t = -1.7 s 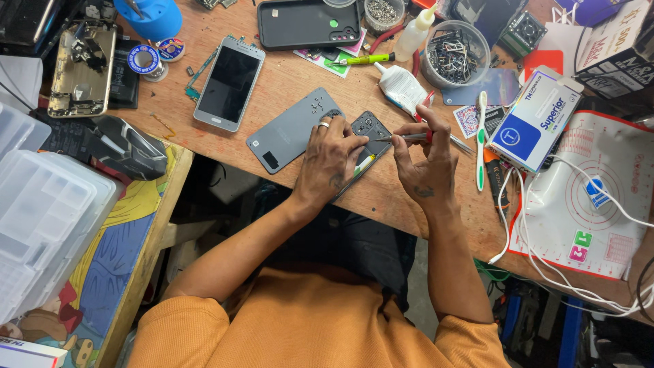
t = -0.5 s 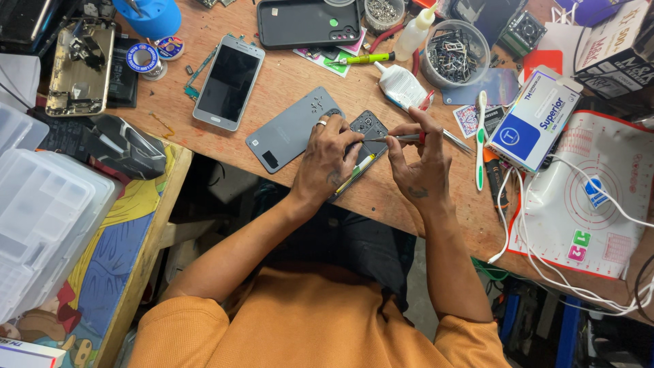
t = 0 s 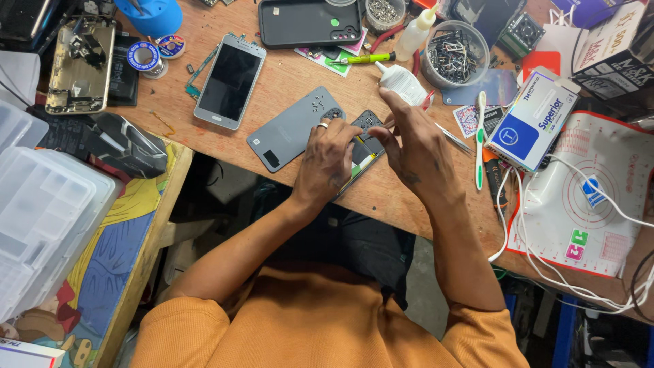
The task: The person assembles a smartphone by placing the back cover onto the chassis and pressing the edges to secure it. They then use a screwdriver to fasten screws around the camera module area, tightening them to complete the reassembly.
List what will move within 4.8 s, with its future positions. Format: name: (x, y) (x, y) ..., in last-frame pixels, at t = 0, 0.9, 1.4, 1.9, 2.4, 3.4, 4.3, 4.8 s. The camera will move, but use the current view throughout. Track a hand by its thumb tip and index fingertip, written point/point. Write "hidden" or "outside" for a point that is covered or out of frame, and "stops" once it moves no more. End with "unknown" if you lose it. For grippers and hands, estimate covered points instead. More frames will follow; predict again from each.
red-capped precision screwdriver: (392, 131) hidden hidden hidden (398, 134) (400, 130) (385, 130) (355, 101)
left hand: (350, 146)/(359, 131) (370, 165)/(355, 146) (372, 161)/(353, 148) (362, 151)/(354, 144) (327, 27)/outside unknown
right hand: (372, 132)/(386, 90) (362, 117)/(373, 105) (365, 119)/(378, 102) (370, 121)/(374, 108) (374, 132)/(393, 115) (379, 129)/(397, 108) (372, 135)/(384, 115) (341, 104)/(356, 86)

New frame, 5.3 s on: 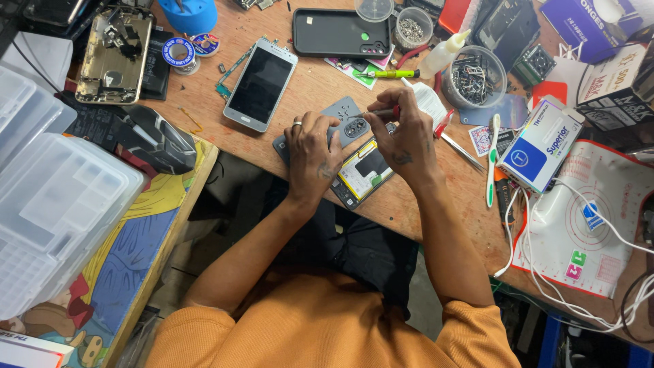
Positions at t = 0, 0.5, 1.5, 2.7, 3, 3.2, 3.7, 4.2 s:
red-capped precision screwdriver: (383, 112) (395, 114) (447, 141) (457, 170) (453, 173) stops
left hand: (338, 134)/(334, 123) (344, 121)/(345, 114) (387, 138)/(389, 140) (401, 161)/(413, 143) (404, 164)/(399, 159) (407, 165)/(399, 157) (404, 163)/(398, 159) (397, 160)/(399, 159)
right hand: (366, 115)/(383, 98) (382, 116)/(399, 99) (434, 140)/(458, 125) (443, 168)/(468, 154) (441, 171)/(465, 157) (441, 171)/(466, 157) (440, 170)/(464, 157) (437, 169)/(460, 156)

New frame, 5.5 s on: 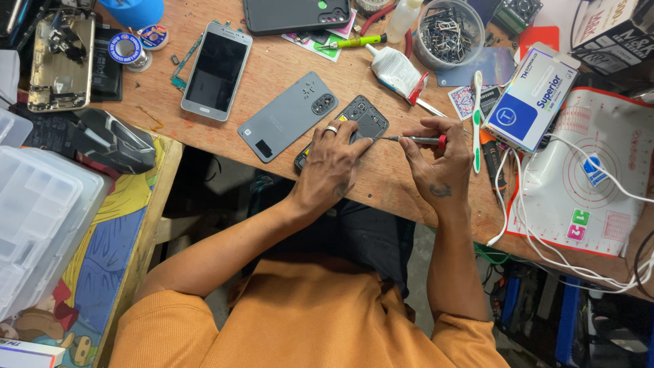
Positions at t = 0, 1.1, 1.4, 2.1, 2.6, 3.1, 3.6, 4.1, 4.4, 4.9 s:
red-capped precision screwdriver: (417, 140) (410, 142) (409, 142) (407, 140) (392, 136) (393, 124) (387, 131) (380, 128) (377, 132) (343, 121)
left hand: (352, 158)/(367, 138) (357, 152)/(362, 138) (356, 154)/(362, 137) (352, 156)/(364, 137) (352, 156)/(364, 136) (365, 157)/(358, 135) (352, 157)/(358, 133) (352, 157)/(356, 135) (357, 156)/(359, 134) (357, 131)/(359, 123)
right hand: (403, 139)/(424, 122) (397, 142)/(416, 124) (397, 141)/(417, 122) (395, 140)/(414, 121) (374, 132)/(391, 108) (378, 117)/(387, 105) (374, 123)/(377, 105) (372, 120)/(372, 100) (363, 131)/(378, 108) (433, 120)/(440, 104)

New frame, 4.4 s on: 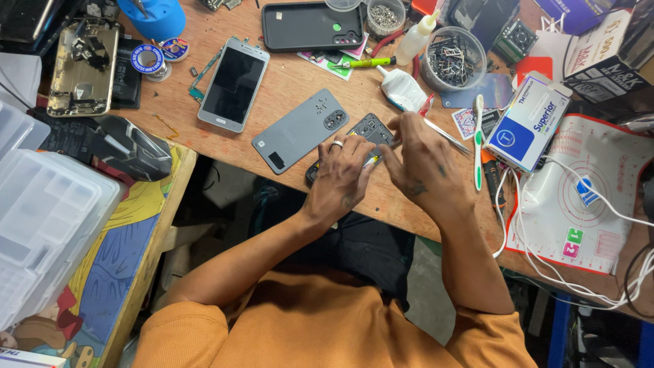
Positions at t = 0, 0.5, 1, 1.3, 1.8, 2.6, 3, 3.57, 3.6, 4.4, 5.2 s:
red-capped precision screwdriver: (393, 144) (360, 133) (326, 173) stops
metal tweezers: (447, 136) (445, 134) (439, 131) (378, 92) (360, 86) (356, 88) (409, 105) (417, 119) stops
left hand: (371, 167)/(373, 146) (374, 143)/(375, 135) (352, 165)/(348, 157) stops
right hand: (380, 144)/(396, 122) (443, 135)/(450, 121) (444, 142)/(446, 138) (370, 95)/(379, 91) (353, 88)/(361, 88) (346, 93)/(355, 91) (398, 106)/(406, 105) (402, 120)/(409, 119) stops

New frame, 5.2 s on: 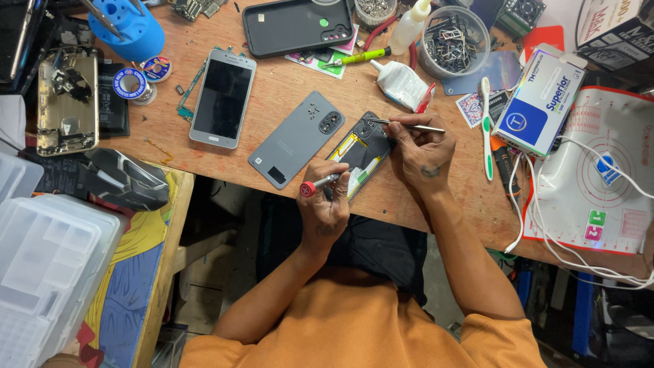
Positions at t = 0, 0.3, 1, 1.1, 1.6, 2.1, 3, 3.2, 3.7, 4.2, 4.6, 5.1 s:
red-capped precision screwdriver: (320, 183) (321, 182) (386, 151) (392, 159) (425, 179) (410, 104) (392, 103) (393, 103) (379, 101) (378, 100) (383, 106) (383, 100)
metal tweezers: (409, 126) (410, 126) (394, 142) (389, 150) (387, 168) (327, 152) stops
left hand: (348, 173)/(345, 167) (348, 173)/(345, 166) (397, 174)/(404, 171) (399, 178)/(402, 177) (410, 194)/(403, 190) (350, 167)/(353, 162) stops
right hand: (395, 124)/(400, 120) (397, 125)/(402, 120) (395, 158)/(400, 142) (397, 164)/(396, 153) (419, 179)/(411, 169) (396, 106)/(429, 73) (377, 106)/(397, 71) (379, 106)/(398, 72) (373, 99)/(379, 63) (357, 94)/(369, 78) (360, 99)/(365, 85) (362, 98)/(373, 82)

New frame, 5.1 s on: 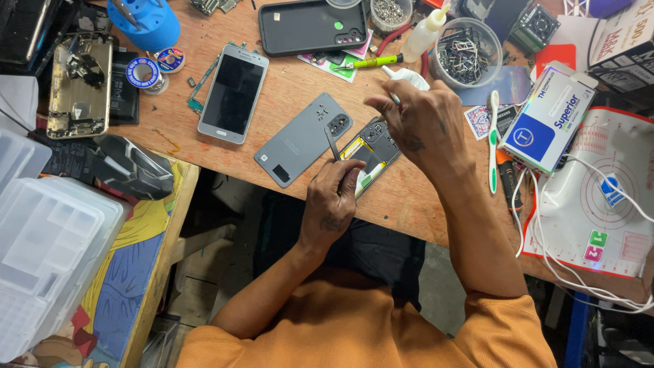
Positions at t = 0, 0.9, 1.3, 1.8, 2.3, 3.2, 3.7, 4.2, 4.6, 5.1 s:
red-capped precision screwdriver: (394, 103) (389, 109) (412, 112) (430, 139) (430, 140) (430, 141) (443, 141) stops
metal tweezers: (335, 150) (318, 145) (290, 104) (312, 97) (310, 95) (309, 89) (340, 105) (350, 105) stops
left hand: (357, 168)/(362, 164) (335, 164)/(297, 118) (305, 110)/(305, 102) (320, 100)/(326, 91) (320, 101)/(326, 96) (326, 97)/(326, 93) (362, 112)/(364, 112) (370, 110)/(371, 111) stops
right hand: (373, 100)/(386, 85) (374, 107)/(378, 87) (394, 113)/(414, 97) (414, 137)/(437, 131) (417, 137)/(438, 132) (418, 138)/(440, 134) (432, 137)/(457, 133) (434, 137)/(459, 133) (435, 137)/(459, 133) (430, 136)/(452, 132)

